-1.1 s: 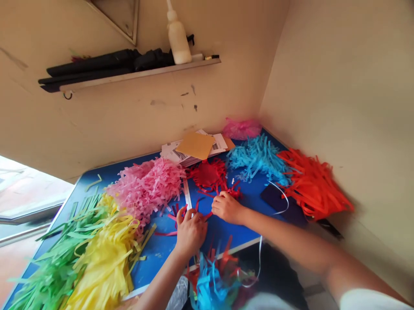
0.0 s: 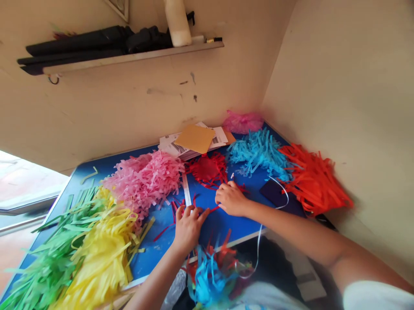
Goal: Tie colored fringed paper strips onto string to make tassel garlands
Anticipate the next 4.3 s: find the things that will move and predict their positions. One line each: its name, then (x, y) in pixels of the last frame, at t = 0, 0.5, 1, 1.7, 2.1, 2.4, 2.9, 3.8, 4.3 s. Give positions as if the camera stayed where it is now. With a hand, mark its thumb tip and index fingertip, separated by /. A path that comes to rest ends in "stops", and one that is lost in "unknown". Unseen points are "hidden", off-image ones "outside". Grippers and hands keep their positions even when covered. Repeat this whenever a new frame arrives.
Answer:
red fringed paper tassel: (212, 210) (211, 213) (223, 255) (208, 249) (204, 253) (208, 256) (210, 259) stops
left hand: (202, 216)/(209, 212) (206, 214)/(211, 215) (211, 241)/(220, 236) (193, 231)/(194, 230) (198, 231)/(198, 229) (207, 228)/(209, 231) (207, 234)/(211, 238) (208, 236)/(211, 238) (210, 237)/(214, 238)
right hand: (219, 205)/(219, 205) (214, 216)/(217, 216) (216, 238)/(217, 239) (223, 183)/(220, 181) (226, 187)/(223, 188) (213, 231)/(214, 231) (215, 229)/(220, 228) (216, 232)/(220, 230) (217, 233)/(217, 232)

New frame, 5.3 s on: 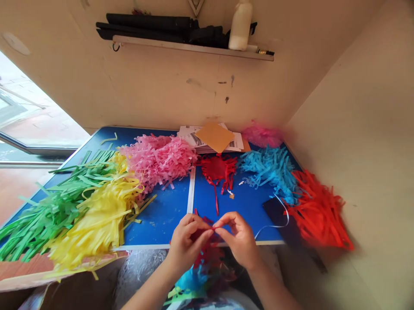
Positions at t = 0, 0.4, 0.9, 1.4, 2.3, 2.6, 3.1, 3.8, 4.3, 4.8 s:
red fringed paper tassel: (207, 243) (209, 237) (219, 236) (225, 247) (214, 259) (206, 260) (208, 261) (188, 257) stops
white garland string: (278, 226) (278, 226) (278, 226) (268, 223) (226, 227) (218, 226) (211, 224) (235, 219) (225, 218) (226, 222)
left hand: (211, 230)/(212, 231) (212, 232)/(216, 234) (216, 233)/(218, 235) (223, 245)/(223, 246) (217, 233)/(214, 226) (212, 232)/(209, 225) (214, 236)/(210, 235) (171, 178)/(176, 177) (171, 177)/(168, 174) (174, 185)/(174, 187)
right hand: (216, 227)/(219, 224) (220, 229)/(221, 225) (225, 231)/(223, 230) (278, 197)/(278, 200) (231, 223)/(230, 232) (225, 222)/(224, 229) (214, 230)/(211, 232) (238, 224)/(236, 230) (228, 220)/(228, 228) (228, 226)/(227, 232)

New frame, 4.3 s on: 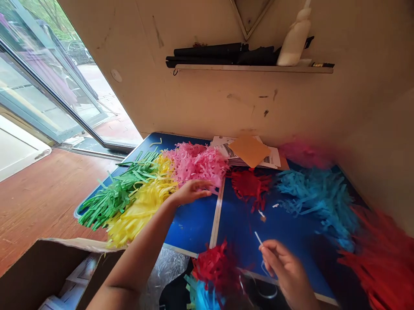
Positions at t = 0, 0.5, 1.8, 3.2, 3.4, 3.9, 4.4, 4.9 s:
pink fringed paper tassel: (204, 186) (200, 182) (230, 259) (228, 261) (234, 266) (236, 256) (236, 275) (236, 275)
white garland string: (261, 243) (261, 247) (248, 228) (249, 234) (248, 235) hidden hidden hidden
left hand: (204, 184)/(202, 180) (206, 192)/(205, 194) (249, 244)/(245, 241) (242, 245)/(238, 246) (246, 258)/(245, 260) outside (159, 220)/(154, 206) (127, 202)/(124, 196)
right hand: (264, 246)/(261, 255) (263, 253)/(261, 260) (250, 237)/(247, 244) (248, 245)/(249, 261) (246, 253)/(238, 240) unknown

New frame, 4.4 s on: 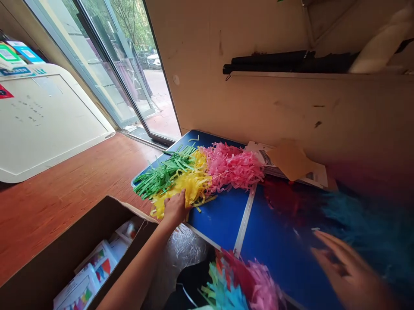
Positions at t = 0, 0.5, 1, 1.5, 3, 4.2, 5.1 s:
yellow fringed paper tassel: (186, 191) (183, 191) (184, 187) (184, 190) (227, 181) (261, 225) (259, 224)
left hand: (192, 202)/(190, 190) (174, 179)/(172, 174) (185, 197)/(185, 198) (181, 192)/(179, 194) (222, 194)/(232, 185) (243, 229)/(253, 230) (248, 216)/(244, 220)
right hand: (316, 249)/(312, 234) (201, 221)/(202, 218) (195, 213)/(193, 205) (189, 208)/(188, 200) (244, 184)/(221, 177) (274, 236)/(271, 236) (272, 223)/(272, 226)

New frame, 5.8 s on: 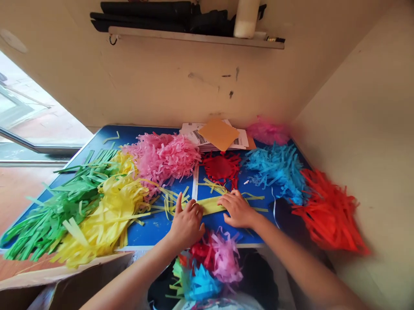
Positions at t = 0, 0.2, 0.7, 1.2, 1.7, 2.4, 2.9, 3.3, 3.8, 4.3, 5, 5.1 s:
yellow fringed paper tassel: (210, 206) (210, 204) (209, 201) (210, 200) (210, 200) (212, 200) (213, 200) (213, 201) (215, 201) (213, 200) (224, 232) (223, 233)
left hand: (202, 218)/(205, 213) (199, 215)/(205, 212) (197, 200)/(196, 207) (198, 202)/(205, 204) (201, 203)/(205, 207) (201, 200)/(200, 202) (208, 200)/(209, 202) (204, 203)/(205, 205) (205, 201)/(209, 201) (208, 200)/(214, 202) (214, 213)/(217, 210) (216, 214)/(220, 211)
right hand: (225, 212)/(218, 206) (227, 206)/(220, 204) (219, 193)/(223, 197) (217, 200)/(218, 196) (218, 200)/(218, 202) (225, 195)/(226, 196) (218, 196)/(220, 196) (222, 200)/(223, 202) (224, 198)/(224, 198) (215, 202)/(217, 203) (217, 209)/(219, 206) (216, 210)/(217, 206)

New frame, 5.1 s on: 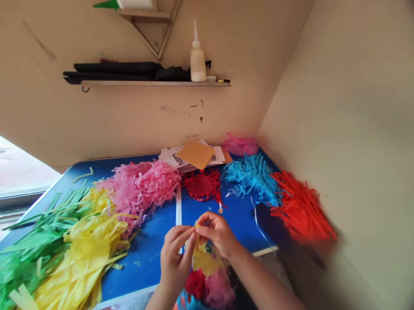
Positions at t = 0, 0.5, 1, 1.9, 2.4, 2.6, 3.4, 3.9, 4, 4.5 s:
yellow fringed paper tassel: (204, 253) (175, 250) (188, 259) (193, 264) (191, 252) (192, 251) (193, 251) (201, 272) (197, 273) (194, 271)
white garland string: (256, 220) (256, 220) (256, 220) (256, 220) (256, 220) (256, 220) (256, 220) (261, 226) stops
left hand: (196, 235)/(201, 231) (173, 224)/(173, 220) (197, 233)/(197, 236) (203, 248)/(200, 245) (198, 244)/(201, 244) (198, 246)/(203, 246) (204, 245)/(207, 248) (206, 250)/(211, 248) (206, 246)/(209, 242) (199, 243)/(196, 243)
right hand: (195, 230)/(197, 226) (233, 191)/(231, 192) (200, 234)/(200, 230) (203, 244)/(206, 238) (204, 240)/(202, 238) (206, 241)/(205, 239) (207, 244)/(205, 240) (254, 198)/(255, 201) (247, 199)/(247, 204) (253, 203)/(254, 207)

